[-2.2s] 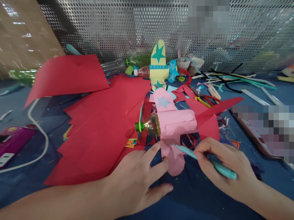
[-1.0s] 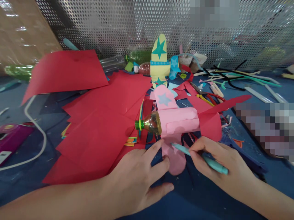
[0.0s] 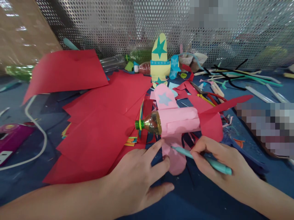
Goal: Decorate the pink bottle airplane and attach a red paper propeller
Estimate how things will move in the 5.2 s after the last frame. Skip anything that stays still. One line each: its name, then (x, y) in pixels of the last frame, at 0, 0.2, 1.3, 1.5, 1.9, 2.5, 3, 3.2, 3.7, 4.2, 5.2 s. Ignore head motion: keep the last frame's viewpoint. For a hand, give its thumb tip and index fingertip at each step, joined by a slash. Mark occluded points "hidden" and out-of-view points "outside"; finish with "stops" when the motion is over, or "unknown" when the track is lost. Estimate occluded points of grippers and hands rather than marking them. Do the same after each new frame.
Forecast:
pink bottle airplane: (175, 121) (174, 119) (174, 117) (174, 117) (174, 117) (172, 116) (158, 92) (154, 84) (155, 94) stops
teal pen: (202, 160) (216, 164) (191, 173) (190, 173) (185, 173) (275, 108) (221, 104) (219, 102) hidden hidden (217, 106)
left hand: (170, 185)/(167, 161) (169, 181)/(170, 155) (154, 162)/(170, 151) (155, 169)/(167, 162) (150, 170)/(173, 162) (158, 130)/(154, 107) (147, 106)/(141, 90) (142, 99)/(134, 88) (147, 104)/(139, 97) (147, 106)/(137, 92) (148, 105)/(139, 92)
right hand: (194, 151)/(200, 162) (205, 153)/(209, 164) (187, 170)/(187, 174) (183, 171)/(184, 174) (180, 171)/(183, 175) (252, 111)/(254, 114) (234, 111)/(218, 110) (223, 109)/(213, 106) (207, 102)/(205, 100) (186, 91)/(188, 85) unknown

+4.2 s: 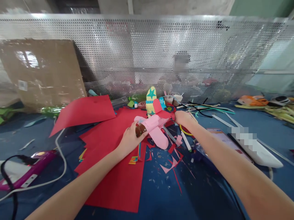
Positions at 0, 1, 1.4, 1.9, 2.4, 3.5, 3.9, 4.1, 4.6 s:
red paper strip: hidden hidden (173, 177) (175, 179) (174, 179) (178, 186) stops
white marker with green end: (186, 141) (186, 141) (186, 141) (186, 141) (186, 141) (191, 137) (194, 165) (194, 164) (194, 172)
left hand: (146, 132)/(138, 123) (146, 132)/(140, 123) (148, 134)/(149, 129) (166, 175)/(168, 170) (164, 214)/(174, 182) (166, 217)/(176, 183) (166, 217)/(173, 186) outside/(174, 187) outside/(179, 191)

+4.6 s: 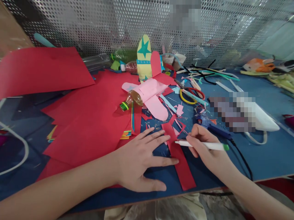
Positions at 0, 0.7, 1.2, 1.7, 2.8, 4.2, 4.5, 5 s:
white marker with green end: (202, 145) (203, 147) (202, 147) (198, 149) (204, 147) (209, 152) (209, 155) (209, 146)
right hand: (185, 136)/(196, 144) (187, 138)/(198, 146) (187, 138)/(197, 147) (182, 141)/(192, 148) (188, 138)/(199, 146) (190, 142)/(203, 152) (190, 146)/(202, 155) (189, 138)/(197, 144)

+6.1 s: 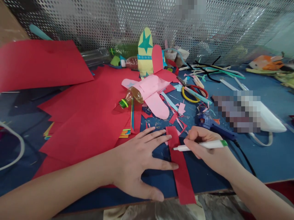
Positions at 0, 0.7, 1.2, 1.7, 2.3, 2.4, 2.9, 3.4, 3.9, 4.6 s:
red paper strip: (180, 165) (180, 165) (179, 164) (180, 164) (180, 165) (180, 164) (181, 165) (181, 155) (181, 146) (177, 150)
white marker with green end: (201, 146) (199, 143) (197, 140) (196, 141) (205, 142) (206, 142) (207, 144) (208, 147) (218, 142) (206, 150)
right hand: (185, 140)/(195, 149) (183, 137)/(193, 144) (181, 134)/(189, 141) (180, 134)/(188, 140) (188, 134)/(199, 141) (189, 134)/(201, 143) (190, 137)/(202, 144) (191, 141)/(202, 149) (199, 130)/(207, 143) (187, 142)/(197, 149)

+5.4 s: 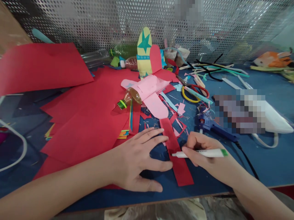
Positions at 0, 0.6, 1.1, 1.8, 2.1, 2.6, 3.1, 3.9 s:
white marker with green end: (200, 153) (203, 158) (207, 147) (212, 154) (212, 159) (206, 161) (206, 162) (225, 143)
right hand: (182, 148)/(194, 156) (184, 155)/(199, 160) (189, 139)/(201, 149) (193, 147)/(209, 155) (193, 153)/(208, 160) (188, 157)/(202, 166) (190, 157)/(204, 165) (206, 131)/(208, 136)

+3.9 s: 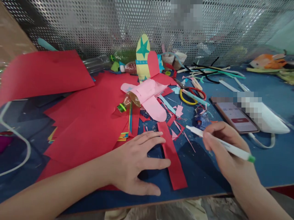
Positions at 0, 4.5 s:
red paper strip: (172, 155) (163, 101)
left hand: (160, 195)/(169, 165) (159, 86)/(158, 99)

